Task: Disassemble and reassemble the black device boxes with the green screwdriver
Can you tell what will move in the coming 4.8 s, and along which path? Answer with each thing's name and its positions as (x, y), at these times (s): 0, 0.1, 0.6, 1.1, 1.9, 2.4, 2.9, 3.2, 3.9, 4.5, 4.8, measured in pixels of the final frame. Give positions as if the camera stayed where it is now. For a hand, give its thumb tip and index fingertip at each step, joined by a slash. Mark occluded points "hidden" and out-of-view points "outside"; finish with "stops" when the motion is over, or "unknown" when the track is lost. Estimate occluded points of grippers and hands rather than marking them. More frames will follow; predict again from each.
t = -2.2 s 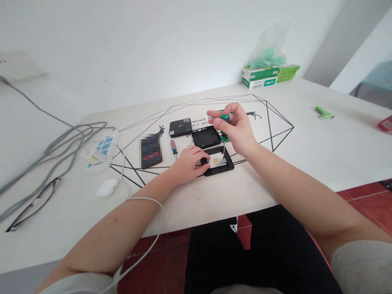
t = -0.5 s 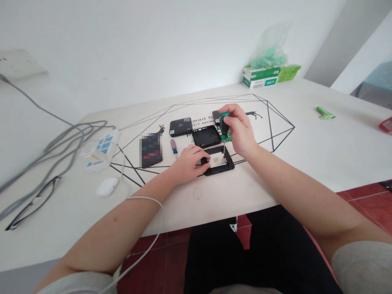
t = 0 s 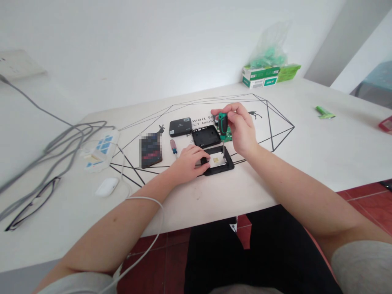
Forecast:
green-handled screwdriver: (224, 126) (225, 124) (224, 125) (223, 124) (221, 124) (242, 113) (250, 119) (259, 125) stops
silver metal plate with yellow pad: (217, 160) (217, 160) (217, 160) (217, 160) (217, 160) (217, 160) (217, 160) (217, 160) (215, 155) (237, 149) (240, 155)
left hand: (208, 164)/(209, 161) (208, 164)/(209, 161) (208, 164)/(210, 161) (208, 165)/(210, 161) (203, 155)/(202, 159) (188, 148)/(190, 146) (185, 150)/(190, 144) (207, 161)/(205, 146) (208, 168)/(205, 152) (208, 168)/(203, 159) (208, 166)/(200, 163)
right hand: (224, 112)/(225, 114) (217, 118)/(226, 114) (226, 116)/(218, 114) (213, 121)/(221, 113) (218, 117)/(227, 109) (235, 111)/(236, 108) (249, 125)/(250, 121) (217, 139)/(218, 139) (220, 163)/(215, 159) (242, 158)/(233, 150) (236, 142)/(233, 142)

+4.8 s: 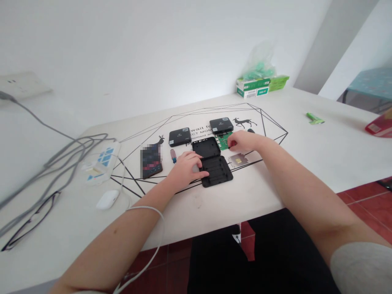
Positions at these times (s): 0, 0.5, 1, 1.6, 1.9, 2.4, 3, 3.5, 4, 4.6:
green circuit board: (225, 141) (225, 140) (210, 133) (201, 149) (201, 149) (205, 148) (205, 148) (205, 148) stops
left hand: (208, 174)/(200, 171) (205, 168)/(202, 166) (196, 159)/(194, 153) (197, 160)/(195, 155) (197, 157)/(195, 155) (196, 157)/(195, 156) (195, 157)/(195, 157) (196, 158)/(195, 157) (195, 158)/(197, 158) (197, 160)/(198, 157)
right hand: (234, 149)/(231, 149) (231, 144)/(229, 145) (219, 137)/(220, 137) (207, 153)/(205, 155) (205, 154)/(205, 152) (212, 155)/(217, 149) (211, 155)/(219, 152) (212, 153)/(219, 152) (213, 154)/(217, 150) (243, 170)/(238, 158)

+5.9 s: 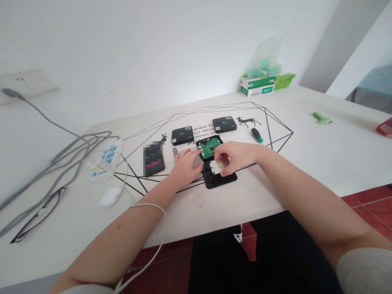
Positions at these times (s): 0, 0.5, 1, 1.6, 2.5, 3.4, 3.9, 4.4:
green-handled screwdriver: (257, 136) (257, 136) (257, 136) (255, 136) (219, 135) (222, 131) stops
left hand: (201, 163)/(202, 151) (201, 163)/(201, 151) (200, 162)/(199, 150) (192, 158)/(195, 159) (191, 158)/(195, 157) (197, 159)/(198, 160) stops
right hand: (225, 175)/(223, 163) (221, 180)/(219, 169) (220, 182)/(217, 170) (247, 134)/(258, 133) (211, 138)/(218, 134) (215, 131)/(222, 129) (214, 133)/(221, 130) (214, 133)/(221, 126)

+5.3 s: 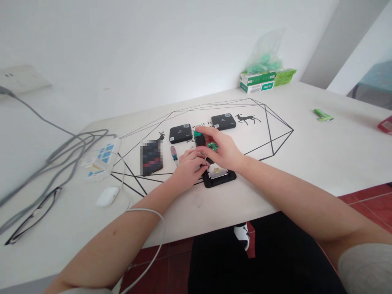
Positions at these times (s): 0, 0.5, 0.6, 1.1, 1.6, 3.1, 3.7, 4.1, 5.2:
green-handled screwdriver: (200, 140) (203, 143) (206, 142) (204, 142) (204, 143) stops
left hand: (205, 165)/(208, 168) (204, 166)/(208, 168) (204, 166)/(207, 168) (204, 166)/(207, 167) (204, 166)/(206, 168) (204, 166)/(207, 168) (204, 166)/(207, 168) (204, 165)/(207, 168) (187, 158)/(192, 156)
right hand: (200, 147)/(193, 131) (196, 151)/(198, 133) (197, 150)/(200, 132) (206, 140)/(201, 129) (206, 141)/(200, 132) (210, 137)/(198, 132) (212, 135)/(208, 131) (203, 143)/(211, 132) (202, 145)/(205, 133)

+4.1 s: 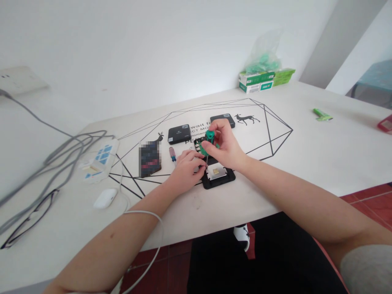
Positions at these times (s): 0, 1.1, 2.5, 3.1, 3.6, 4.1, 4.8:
green-handled screwdriver: (208, 143) (205, 145) (208, 144) (203, 146) (203, 143) (206, 139) (214, 131)
left hand: (203, 166)/(206, 169) (186, 159)/(191, 157) (182, 158)/(188, 159) (185, 157)/(187, 159) (190, 158)/(192, 160) (199, 163)/(201, 164) (200, 164)/(203, 166)
right hand: (201, 144)/(209, 133) (201, 146)/(203, 134) (207, 144)/(195, 131) (202, 146)/(193, 133) (205, 141)/(193, 129) (206, 137)/(201, 124) (214, 130)/(212, 115)

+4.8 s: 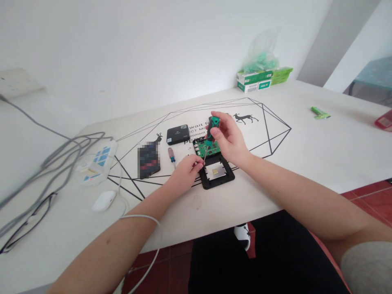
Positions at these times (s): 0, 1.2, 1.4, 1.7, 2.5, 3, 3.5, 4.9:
green-handled screwdriver: (213, 131) (202, 149) (201, 152) (200, 154) (203, 154) (210, 150) (204, 153) (204, 154)
left hand: (200, 164)/(203, 166) (206, 176)/(209, 179) (206, 179)/(209, 180) (206, 179)/(208, 179) (196, 170)/(204, 165) (189, 161)/(190, 160) (187, 161)/(187, 157) (189, 163)/(196, 158)
right hand: (212, 130)/(210, 115) (203, 152)/(191, 137) (201, 158)/(192, 142) (203, 156)/(191, 143) (206, 149)/(201, 141) (201, 156)/(210, 138) (206, 147)/(197, 142) (202, 152)/(198, 142)

